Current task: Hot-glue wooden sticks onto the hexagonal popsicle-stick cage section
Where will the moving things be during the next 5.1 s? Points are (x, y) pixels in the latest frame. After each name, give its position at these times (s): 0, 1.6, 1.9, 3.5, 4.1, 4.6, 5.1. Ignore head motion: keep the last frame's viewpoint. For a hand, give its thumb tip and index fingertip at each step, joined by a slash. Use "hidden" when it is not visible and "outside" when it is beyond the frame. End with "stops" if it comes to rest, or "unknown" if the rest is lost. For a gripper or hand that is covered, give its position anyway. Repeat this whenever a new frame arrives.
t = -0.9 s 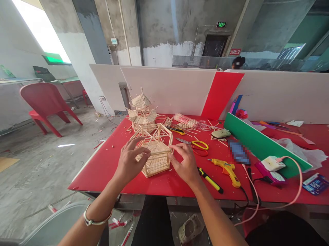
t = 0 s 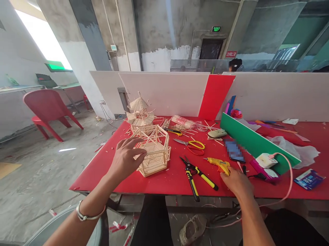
yellow hot glue gun: (221, 165) (222, 160) (193, 154) (209, 156) (212, 152) (199, 139) (193, 139)
thin wooden stick: (153, 153) (153, 182) (132, 151) (170, 175) (167, 164) stops
left hand: (145, 153)/(146, 155) (157, 185)/(161, 188) (124, 154)/(123, 149) (170, 177)/(172, 183) (210, 164)/(205, 159) (201, 144)/(197, 145) (195, 145)/(193, 145)
right hand: (224, 172)/(227, 170) (206, 170)/(215, 168) (181, 166)/(193, 163) (205, 165)/(205, 165) (206, 169)/(203, 159) (224, 123)/(221, 121) (210, 121)/(213, 119)

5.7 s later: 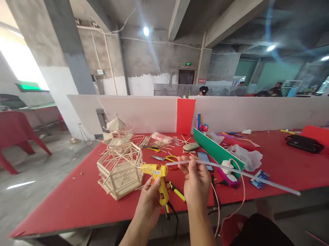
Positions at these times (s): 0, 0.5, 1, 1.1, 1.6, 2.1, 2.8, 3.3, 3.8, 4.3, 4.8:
yellow hot glue gun: (157, 173) (140, 193) outside outside outside outside outside outside outside outside outside
long translucent glue stick: (234, 170) (246, 193) outside outside outside outside outside outside outside (245, 239) (247, 234)
left hand: (161, 179)/(160, 176) (150, 205)/(146, 186) outside/(142, 232) outside/(134, 238) outside/(111, 245) outside outside outside outside outside outside
right hand: (192, 160)/(190, 159) (196, 181)/(191, 174) outside/(225, 208) outside/(215, 209) outside/(192, 220) outside/(197, 227) outside/(188, 208) outside/(184, 228) (186, 242)/(179, 213) (186, 239)/(178, 210) (185, 232)/(176, 218)

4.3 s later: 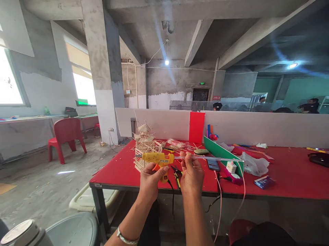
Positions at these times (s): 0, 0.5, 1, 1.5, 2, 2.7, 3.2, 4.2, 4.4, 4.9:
yellow hot glue gun: (160, 160) (160, 160) (156, 161) (155, 162) (155, 162) (155, 163) (166, 161) (178, 147) (175, 147) (163, 150)
long translucent glue stick: (212, 158) (213, 157) (201, 156) (201, 157) (204, 159) (199, 170) (222, 180) (200, 142) (197, 140) (183, 140)
left hand: (167, 167)/(163, 162) (167, 167)/(162, 162) (164, 166)/(159, 161) (163, 168)/(159, 163) (163, 169)/(159, 166) (161, 169)/(156, 168) (155, 175)/(154, 175) (169, 170)/(171, 173) (169, 171)/(171, 174) (149, 169)/(151, 167)
right hand: (188, 154)/(186, 155) (188, 153)/(185, 158) (179, 154)/(180, 152) (177, 154)/(179, 158) (179, 154)/(178, 157) (155, 180)/(155, 170) (159, 169)/(168, 161) (174, 152)/(180, 154) (171, 152)/(177, 152) (159, 154)/(167, 152)

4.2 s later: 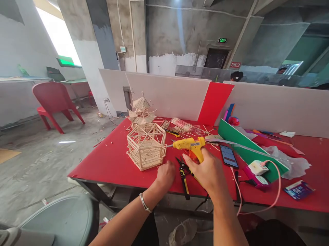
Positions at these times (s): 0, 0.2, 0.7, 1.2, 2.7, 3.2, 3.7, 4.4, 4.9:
yellow hot glue gun: (192, 146) (187, 144) (167, 144) (161, 143) (162, 143) (165, 144) (168, 144) (175, 143) (181, 143)
thin wooden stick: hidden hidden (138, 159) (116, 156) (116, 153) (116, 152) (117, 151) (118, 149) (121, 147)
long translucent glue stick: (239, 146) (232, 140) (202, 134) (200, 130) (201, 131) (204, 132) (208, 132) (216, 134) (223, 136)
left hand: (173, 167)/(175, 170) (172, 167)/(175, 170) (144, 177)/(147, 175) (118, 157)/(117, 158) (117, 155)/(115, 153) (117, 154)/(115, 152) (118, 153)/(116, 152) (120, 152)/(118, 151) (123, 150)/(120, 148)
right hand: (185, 153)/(195, 155) (181, 153)/(190, 152) (161, 151)/(172, 148) (160, 149)/(166, 146) (162, 150)/(167, 147) (167, 150)/(170, 148) (170, 150)/(173, 148) (176, 151)/(180, 148) (181, 151)/(185, 150)

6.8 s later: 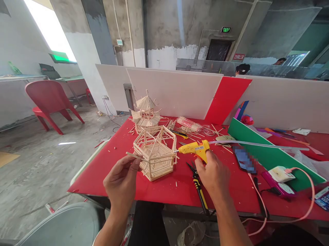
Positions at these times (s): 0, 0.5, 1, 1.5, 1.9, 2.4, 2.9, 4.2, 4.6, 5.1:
yellow hot glue gun: (197, 149) (196, 149) (198, 149) (211, 154) (209, 160) (208, 164) (209, 170) stops
thin wooden stick: (137, 156) (136, 157) (136, 158) (138, 156) (151, 145) (156, 144) hidden (167, 154) stops
long translucent glue stick: (260, 144) (259, 144) (261, 145) (260, 160) (256, 179) (254, 184) (255, 188) stops
left hand: (139, 160)/(136, 158) (137, 160)/(136, 159) (138, 160)/(136, 159) (140, 159)/(137, 157) (152, 149)/(149, 146) (159, 145)/(158, 145) (162, 144)/(162, 146) (165, 153)/(164, 155) stops
right hand: (200, 158)/(203, 156) (200, 157)/(203, 156) (201, 159)/(204, 157) (204, 160)/(213, 162) (206, 167)/(209, 164) (209, 166)/(210, 173) (201, 152)/(203, 151) (186, 162)/(182, 160) stops

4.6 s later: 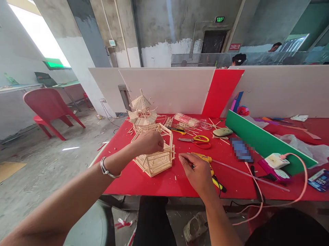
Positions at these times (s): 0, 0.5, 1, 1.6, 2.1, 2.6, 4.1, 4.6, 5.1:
thin wooden stick: (162, 150) (162, 150) (163, 150) (160, 151) (160, 151) (159, 152) (153, 156) stops
left hand: (160, 149)/(161, 151) (160, 150)/(161, 152) (162, 151)/(161, 149) (161, 151)/(163, 148) (161, 151)/(163, 148) (160, 151)/(163, 148) (147, 165)/(148, 163) (147, 165)/(149, 165) (146, 165)/(147, 163)
right hand: (182, 157)/(178, 156) (181, 157)/(178, 156) (177, 153)/(174, 150) (173, 149)/(170, 148) (173, 149)/(170, 148) (172, 150)/(170, 148) (157, 152)/(154, 153) (158, 151)/(154, 154) (157, 152)/(155, 149)

